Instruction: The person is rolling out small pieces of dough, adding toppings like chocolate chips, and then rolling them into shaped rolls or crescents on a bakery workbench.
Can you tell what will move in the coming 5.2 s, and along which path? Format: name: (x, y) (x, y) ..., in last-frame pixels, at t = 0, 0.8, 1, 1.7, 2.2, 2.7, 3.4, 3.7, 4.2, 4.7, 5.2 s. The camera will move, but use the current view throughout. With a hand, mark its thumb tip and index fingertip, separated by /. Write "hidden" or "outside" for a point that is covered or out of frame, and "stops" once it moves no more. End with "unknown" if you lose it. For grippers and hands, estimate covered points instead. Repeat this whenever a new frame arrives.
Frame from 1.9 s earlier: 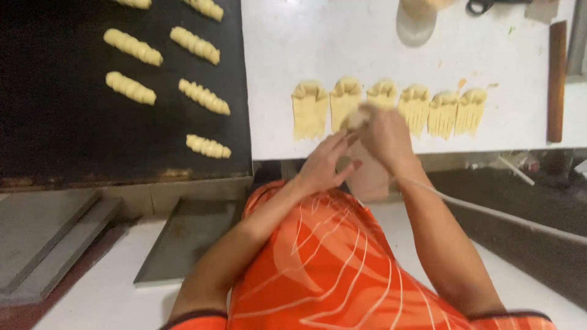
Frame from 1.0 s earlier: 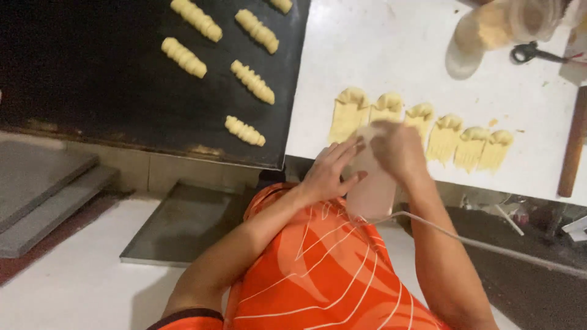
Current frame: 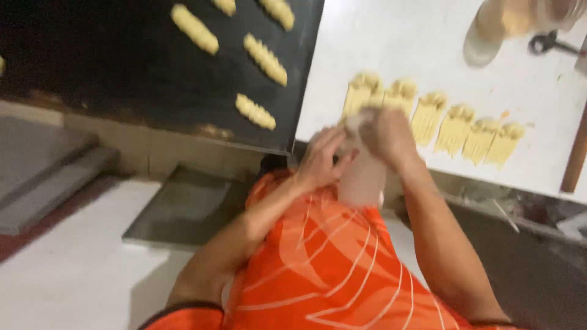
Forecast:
white plastic dough scraper: (363, 167) (422, 12) stops
fringed dough roll 1: (361, 97) (369, 95) (370, 94) (363, 102) (364, 119) (363, 127) (357, 137) (304, 129) (194, 102) stops
left hand: (355, 154)/(352, 134) (367, 119)/(371, 93) (366, 101)/(367, 92) (366, 103)/(368, 90) (348, 138)/(358, 126) (357, 136)/(357, 116) (350, 144)/(357, 132) (305, 139)/(307, 116) (187, 104)/(188, 87) (261, 82)/(267, 59) (404, 123)/(407, 106)
right hand: (365, 128)/(364, 121) (368, 114)/(371, 94) (373, 107)/(372, 98) (370, 104)/(368, 92) (371, 137)/(366, 132) (368, 134)/(376, 115) (359, 141)/(365, 131) (303, 142)/(308, 110) (202, 123)/(204, 98) (307, 118)/(311, 102) (408, 118)/(408, 110)

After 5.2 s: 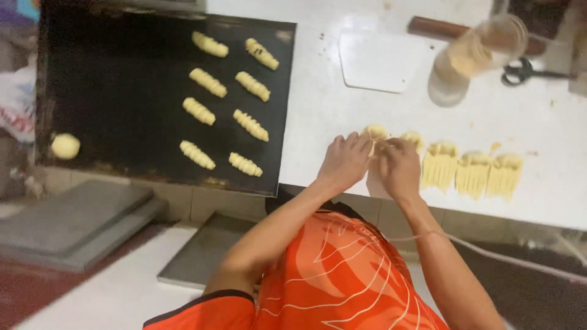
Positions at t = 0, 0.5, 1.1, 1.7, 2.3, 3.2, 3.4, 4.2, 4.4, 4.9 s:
fringed dough roll 2: (374, 139) (374, 154) (368, 151) (367, 166) (268, 146) (165, 40) stops
fringed dough roll 3: (412, 144) (412, 144) (412, 144) (412, 144) (412, 144) (412, 144) (412, 144) (408, 156) (408, 159) (402, 157)
left hand: (371, 159)/(371, 143) (374, 155)/(372, 147) (364, 173)/(369, 159) (369, 173)/(366, 159) (259, 154)/(260, 137) (161, 33)/(161, 30) (285, 110)/(284, 119) (411, 139)/(414, 131) (402, 170)/(413, 156) (408, 147)/(401, 143)
right hand: (381, 154)/(380, 146) (382, 158)/(378, 142) (385, 171)/(377, 161) (371, 174)/(375, 160) (265, 156)/(269, 143) (221, 93)/(223, 74) (373, 154)/(382, 140) (422, 145)/(422, 133) (411, 170)/(410, 154) (415, 151)/(414, 143)

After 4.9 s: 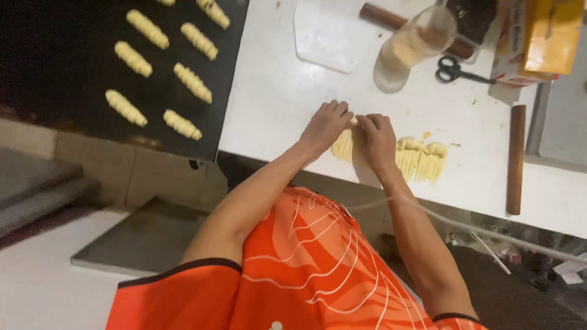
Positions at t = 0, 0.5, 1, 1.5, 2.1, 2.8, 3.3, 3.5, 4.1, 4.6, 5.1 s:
fringed dough roll 3: (347, 135) (345, 148) (344, 158) (250, 141) outside (95, 20) stops
fringed dough roll 4: (381, 144) (381, 144) (381, 144) (381, 144) (381, 144) (381, 144) (383, 142) (384, 148) (381, 158) (378, 164) (376, 170)
left hand: (352, 125)/(347, 121) (343, 154)/(344, 149) (329, 162)/(337, 147) (247, 140)/(250, 129) outside (276, 132)/(285, 129) (379, 161)/(384, 142) (384, 137)/(386, 124) (384, 159)/(385, 153) (379, 177)/(383, 171) (369, 179)/(373, 162)
right hand: (358, 129)/(358, 121) (354, 154)/(362, 147) (340, 167)/(348, 148) (247, 158)/(252, 141) (84, 17)/outside (357, 157)/(365, 148) (384, 153)/(389, 142) (401, 141)/(404, 130) (390, 157)/(390, 149) (384, 181)/(380, 173) (381, 178)/(394, 158)

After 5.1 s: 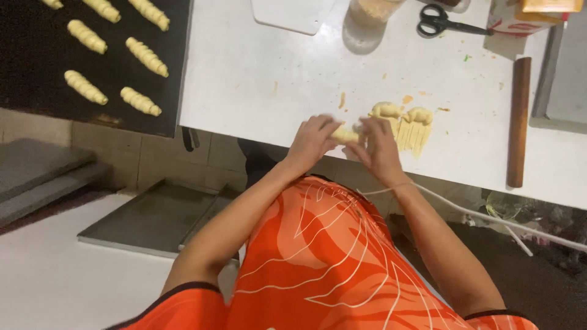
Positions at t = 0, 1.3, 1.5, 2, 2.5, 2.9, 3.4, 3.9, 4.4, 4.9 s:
fringed dough roll 4: (345, 135) (291, 119) stops
fringed dough roll 5: (386, 116) (385, 113) (383, 115) (379, 127) (385, 127) (383, 130) (378, 146) (322, 99) (308, 99) (308, 99)
left hand: (337, 145)/(340, 126) (370, 134)/(383, 114) (374, 132)/(385, 116) (373, 147)/(381, 132) (386, 120)/(386, 111) (375, 135)/(382, 120) (375, 158)/(376, 140) (325, 109)/(321, 88) (390, 144)/(395, 126) (418, 126)/(416, 115)
right hand: (347, 143)/(359, 120) (376, 130)/(384, 115) (380, 135)/(384, 121) (388, 150)/(388, 134) (394, 119)/(396, 110) (396, 138)/(398, 122) (374, 151)/(378, 142) (320, 106)/(328, 94) (438, 131)/(443, 123) (433, 127)/(437, 116)

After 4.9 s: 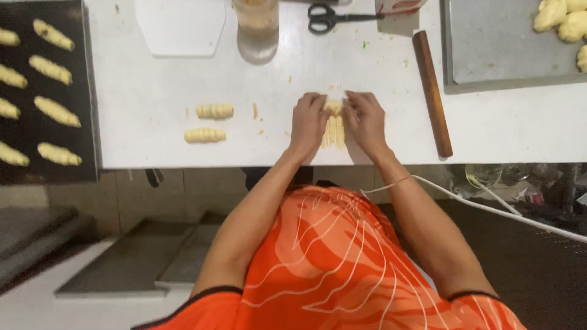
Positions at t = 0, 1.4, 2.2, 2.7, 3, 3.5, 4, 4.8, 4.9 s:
fringed dough roll 4: (205, 136) (205, 136) (205, 136) (205, 136) (205, 136) (205, 136) (96, 150) outside outside
fringed dough roll 5: (215, 111) (215, 111) (215, 111) (215, 111) (215, 111) (215, 111) (214, 106) outside outside
fringed dough roll 6: (334, 119) (330, 136) (285, 149) outside outside outside stops
left hand: (330, 108)/(327, 98) (326, 153)/(330, 142) (290, 161)/(283, 141) (9, 137)/outside outside outside (227, 137)/(228, 128) outside outside
right hand: (345, 106)/(346, 94) (343, 151)/(341, 141) (291, 161)/(289, 143) (10, 152)/(5, 135) outside (93, 131)/(93, 111) (223, 116)/(205, 98) outside outside

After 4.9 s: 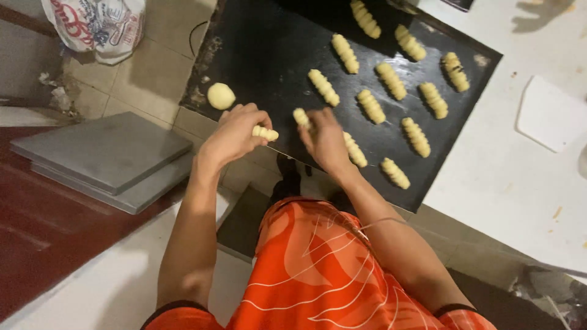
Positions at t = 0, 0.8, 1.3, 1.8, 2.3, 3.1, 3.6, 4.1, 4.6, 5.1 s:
fringed dough roll 4: (263, 133) (275, 68) outside outside stops
left hand: (266, 145)/(267, 134) (277, 82)/(280, 67) (298, 16)/outside outside (362, 21)/(371, 19) (336, 47)/(355, 25) (309, 93)/(321, 80) (290, 131)/(304, 110) (324, 129)/(335, 99) (459, 242)/(468, 240)
right hand: (301, 129)/(305, 118) (313, 92)/(343, 63) (339, 96)/(360, 75) (312, 2)/(325, 10) (398, 39)/(412, 26) (358, 47)/(376, 29) (315, 95)/(337, 78) (302, 134)/(322, 114) (332, 148)/(349, 134) (454, 234)/(448, 249)

